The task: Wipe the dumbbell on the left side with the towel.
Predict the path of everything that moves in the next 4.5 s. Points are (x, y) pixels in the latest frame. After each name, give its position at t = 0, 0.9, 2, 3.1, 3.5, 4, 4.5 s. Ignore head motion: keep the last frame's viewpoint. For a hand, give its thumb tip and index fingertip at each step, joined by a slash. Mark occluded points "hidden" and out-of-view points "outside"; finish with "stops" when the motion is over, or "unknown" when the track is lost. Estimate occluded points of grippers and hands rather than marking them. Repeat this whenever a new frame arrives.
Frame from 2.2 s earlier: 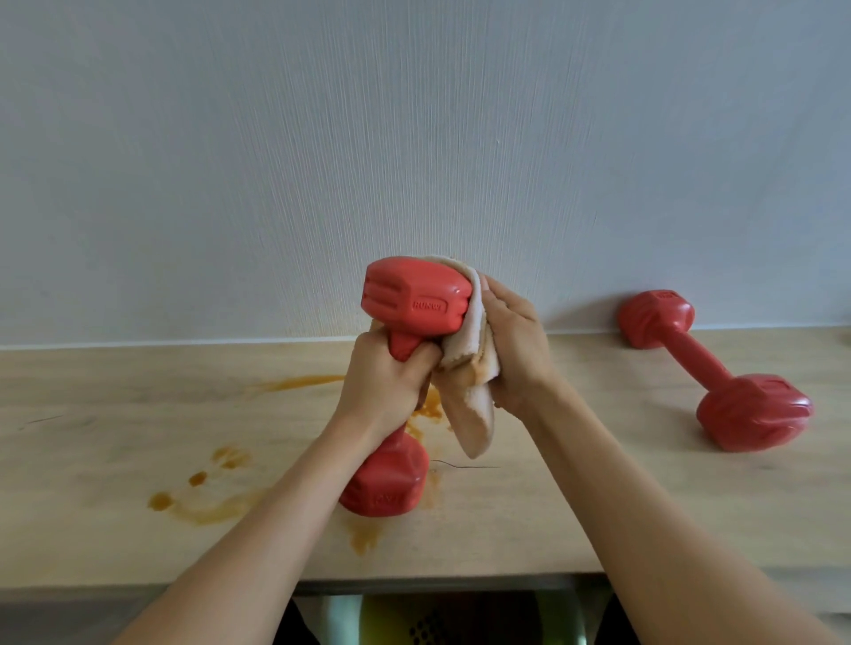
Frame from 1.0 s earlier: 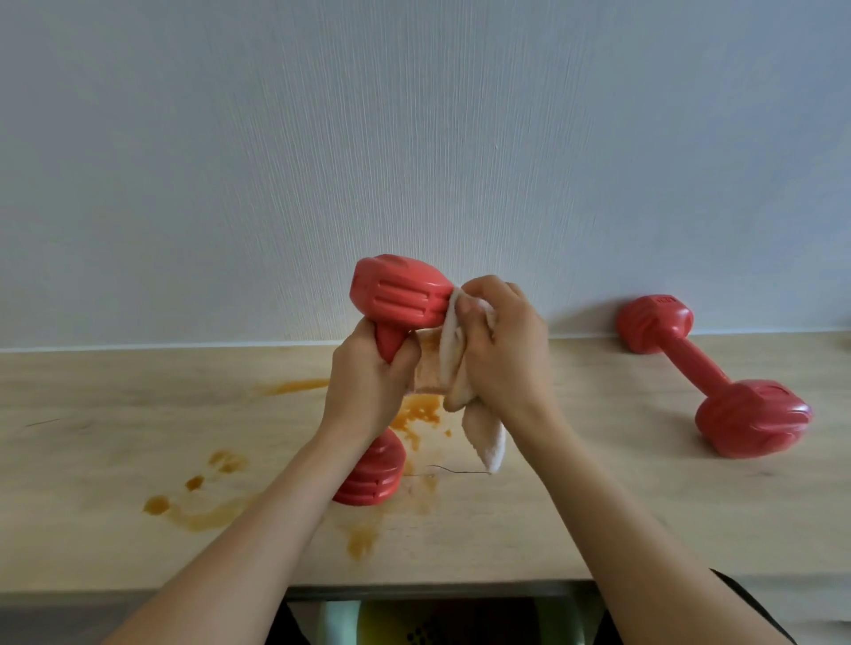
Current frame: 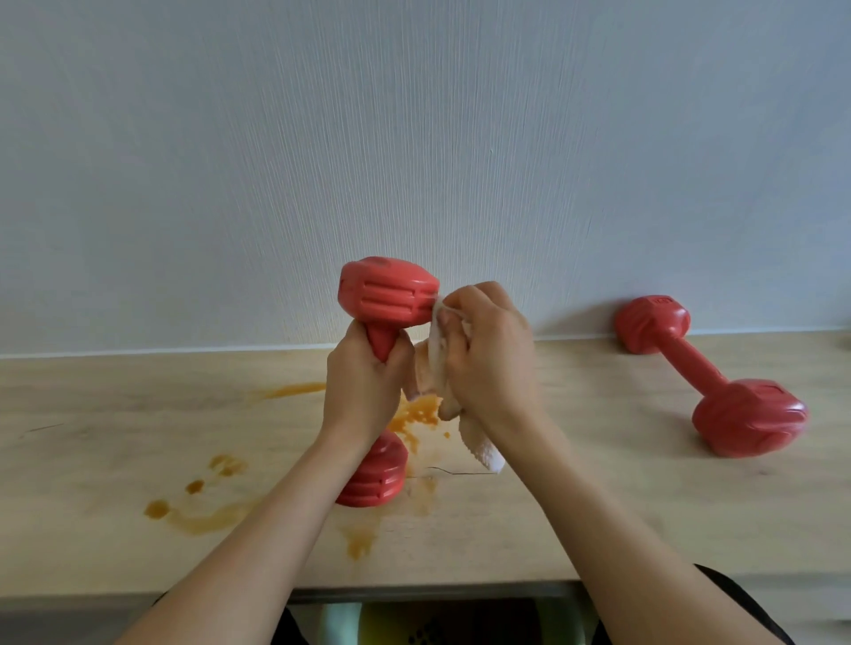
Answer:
red dumbbell: (379, 380) (378, 385) (374, 379) (395, 394) (399, 396) (373, 391) (377, 395)
stained white towel: (437, 367) (416, 337) (433, 327) (447, 336) (469, 384) (429, 355) (441, 371)
left hand: (396, 331)/(394, 344) (407, 327)/(393, 358) (400, 330)/(397, 343) (424, 349)/(418, 359) (439, 353)/(436, 358) (398, 339)/(396, 368) (402, 346)/(398, 368)
right hand: (446, 301)/(439, 315) (422, 292)/(424, 258) (428, 307)/(426, 308) (449, 256)/(458, 276) (464, 298)/(464, 317) (437, 299)/(438, 313) (449, 296)/(448, 317)

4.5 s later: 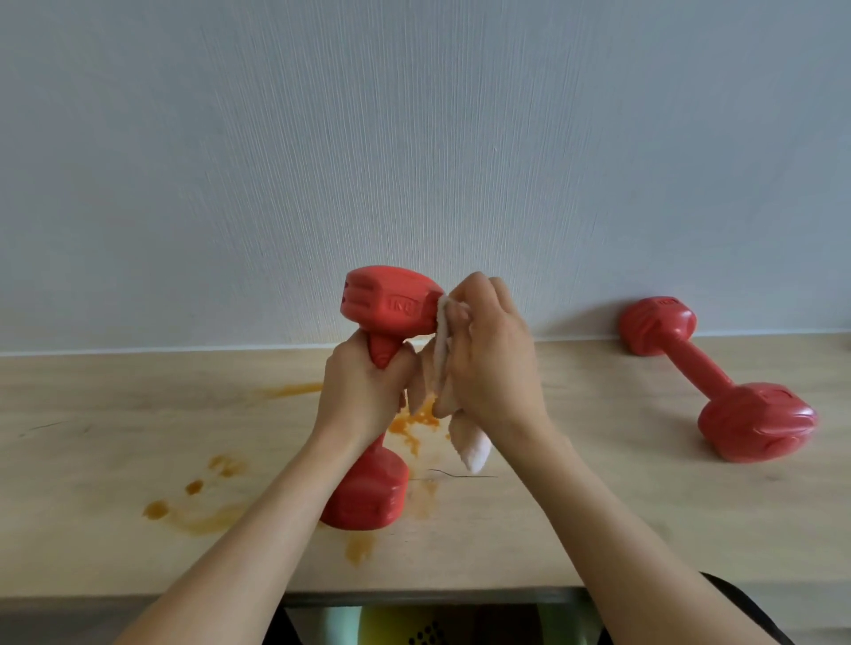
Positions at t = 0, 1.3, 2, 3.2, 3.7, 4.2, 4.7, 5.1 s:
red dumbbell: (378, 396) (378, 395) (403, 404) (384, 389) (380, 388) (382, 386) (408, 403) (395, 394)
stained white towel: (443, 372) (419, 286) (466, 369) (442, 354) (423, 353) (417, 357) (488, 364) (495, 365)
left hand: (403, 347)/(399, 369) (403, 331)/(398, 367) (436, 351)/(431, 358) (408, 339)/(407, 371) (402, 333)/(397, 360) (409, 328)/(403, 357) (455, 363)/(438, 390) (443, 351)/(436, 339)
right hand: (452, 297)/(450, 318) (411, 310)/(401, 292) (469, 287)/(428, 285) (446, 306)/(440, 333) (426, 331)/(418, 341) (427, 316)/(419, 322) (472, 280)/(442, 283) (479, 282)/(462, 289)

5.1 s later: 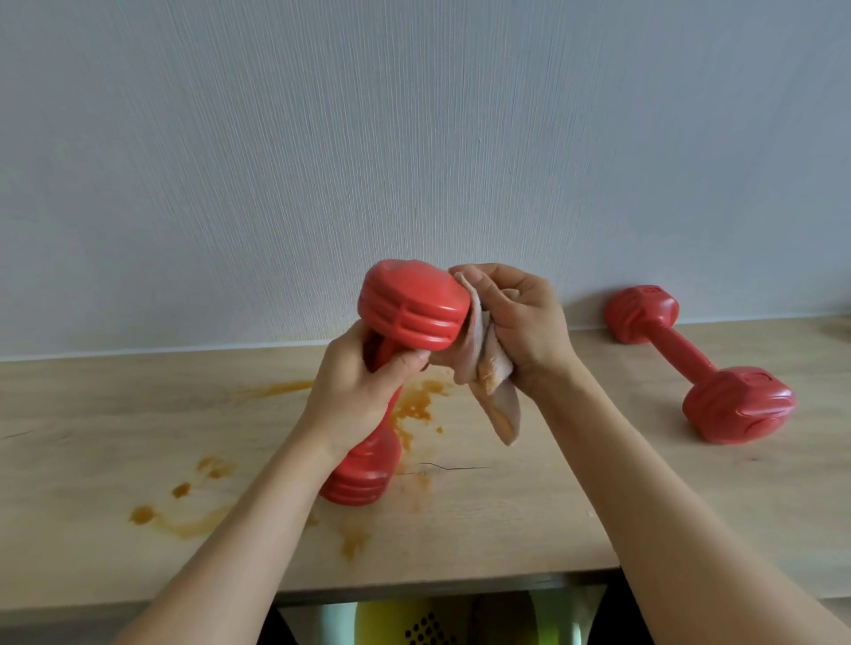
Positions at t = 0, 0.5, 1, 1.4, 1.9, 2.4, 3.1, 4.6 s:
red dumbbell: (384, 388) (372, 389) (380, 396) (355, 389) (346, 390) (350, 394) (354, 407) (356, 399)
stained white towel: (484, 356) (419, 336) (449, 353) (464, 338) (448, 362) (468, 388) (448, 382) (458, 376)
left hand: (432, 344)/(425, 332) (403, 341)/(398, 357) (420, 346)/(410, 368) (394, 337)/(382, 353) (390, 348)/(377, 344) (401, 367)/(385, 364) (422, 379)/(401, 378) (418, 374)/(406, 378)
right hand: (466, 274)/(450, 281) (430, 273)/(404, 254) (466, 268)/(447, 293) (462, 265)/(453, 280) (448, 282)/(438, 315) (455, 292)/(462, 347) (443, 291)/(436, 343) (426, 289)/(400, 312)

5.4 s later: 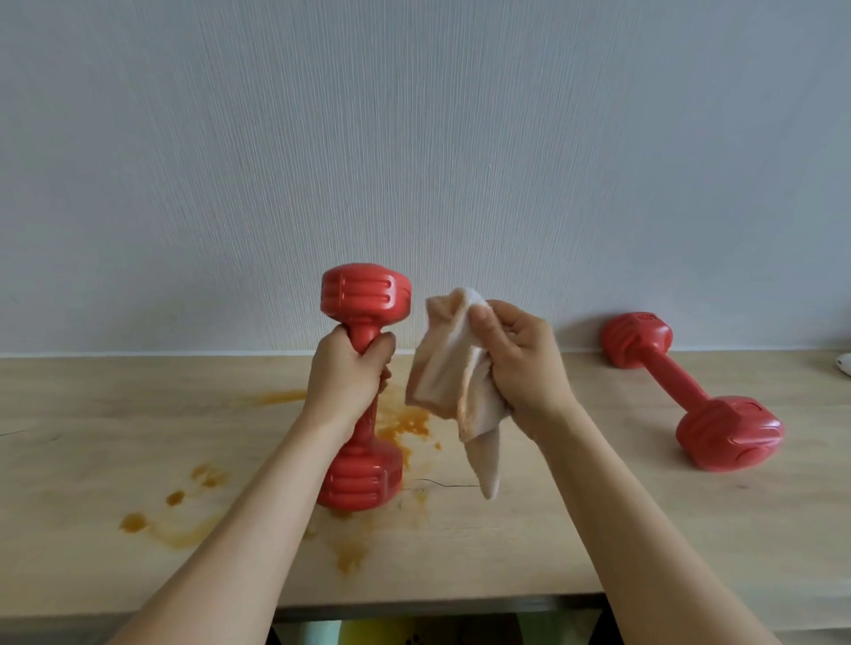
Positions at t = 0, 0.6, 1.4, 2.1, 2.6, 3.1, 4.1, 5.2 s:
red dumbbell: (363, 388) (374, 394) (383, 401) (374, 398) (384, 399) (390, 397) (392, 400) (391, 407)
stained white towel: (457, 375) (380, 282) (396, 296) (378, 298) (372, 301) (388, 294) (425, 323) (432, 330)
left hand: (388, 337)/(385, 350) (403, 364)/(394, 359) (412, 364)/(409, 364) (400, 373)/(408, 373) (412, 365)/(407, 371) (415, 362)/(406, 371) (427, 369)/(413, 356) (434, 398)/(423, 376)
right hand: (471, 308)/(454, 321) (371, 284)/(369, 254) (377, 319)/(366, 285) (366, 330)/(370, 288) (373, 328)/(357, 296) (388, 325)/(378, 281) (404, 336)/(420, 271) (392, 353)/(420, 274)

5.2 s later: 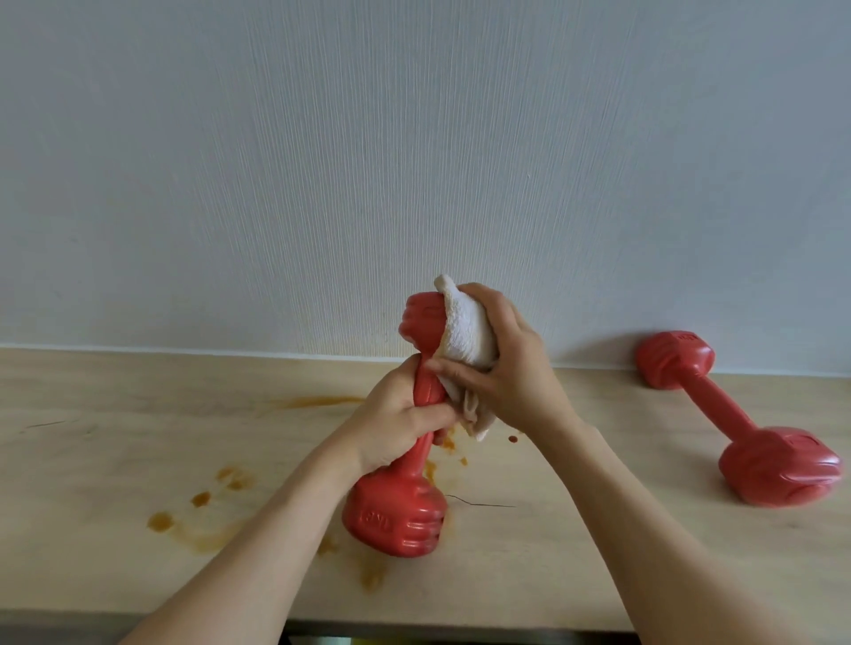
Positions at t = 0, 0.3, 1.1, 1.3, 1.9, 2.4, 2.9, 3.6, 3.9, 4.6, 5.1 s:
red dumbbell: (420, 420) (427, 410) (434, 417) (431, 404) (439, 412) (426, 410) (438, 422) (420, 407) (420, 415) stops
stained white towel: (467, 343) (464, 340) (482, 343) (470, 334) (499, 346) (515, 371) (495, 392) (508, 378) (468, 328) (488, 364) (470, 355)
left hand: (465, 413)/(454, 390) (458, 400)/(431, 378) (478, 420)/(460, 382) (464, 398)/(429, 366) (475, 412)/(459, 378) (463, 409)/(441, 379) (465, 411)/(446, 402) (442, 390)/(426, 383) (437, 389)/(417, 379) stops
right hand: (425, 365)/(455, 285) (431, 345)/(459, 282) (444, 358)/(471, 292) (428, 351)/(462, 276) (458, 363)/(484, 288) (495, 349)/(509, 310) (504, 291)/(494, 338) (482, 304)/(490, 302) (448, 309)/(447, 300) (463, 312)/(457, 307) (441, 313)/(441, 303)

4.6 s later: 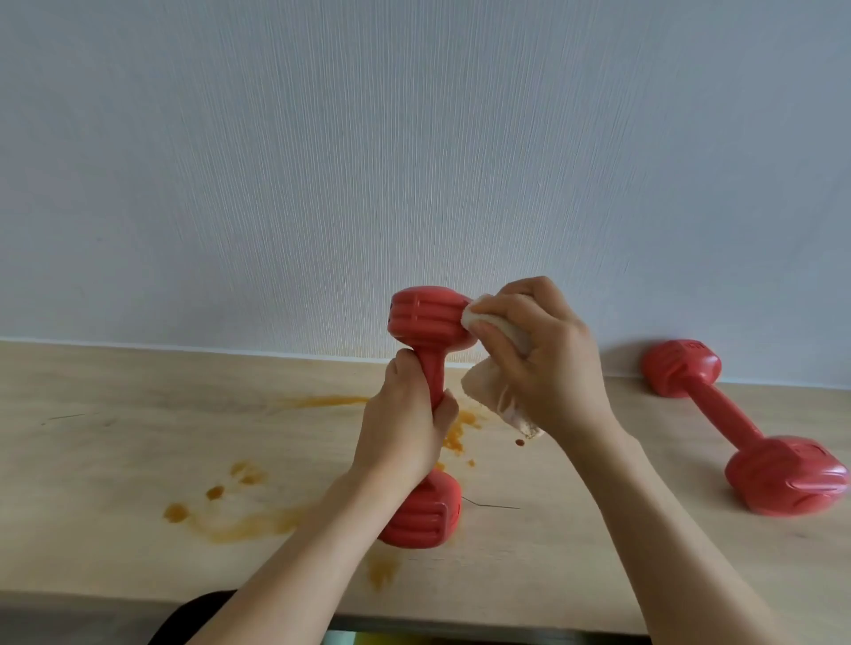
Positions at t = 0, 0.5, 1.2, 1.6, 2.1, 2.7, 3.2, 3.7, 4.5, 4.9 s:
red dumbbell: (425, 415) (427, 417) (437, 419) (396, 416) (413, 390) (356, 377) (316, 389) (306, 387) (328, 369) (312, 386)
stained white towel: (499, 366) (481, 356) (487, 364) (522, 412) (524, 470) (514, 404) (365, 391) (348, 399) (438, 477) (449, 454)
left hand: (448, 380)/(424, 373) (447, 384)/(429, 374) (455, 392)/(441, 381) (426, 373)/(410, 379) (427, 348)/(421, 346) (335, 325)/(354, 340) (311, 335)/(321, 359) (300, 341)/(306, 366) (300, 304)/(305, 336) (281, 346)/(297, 375)
right hand: (475, 315)/(469, 310) (454, 314)/(454, 305) (467, 310)/(467, 313) (487, 333)/(487, 343) (421, 414)/(440, 412) (510, 331)/(492, 345) (354, 375)/(358, 383) (342, 418)/(333, 391) (434, 371)/(384, 386) (465, 369)/(421, 379)

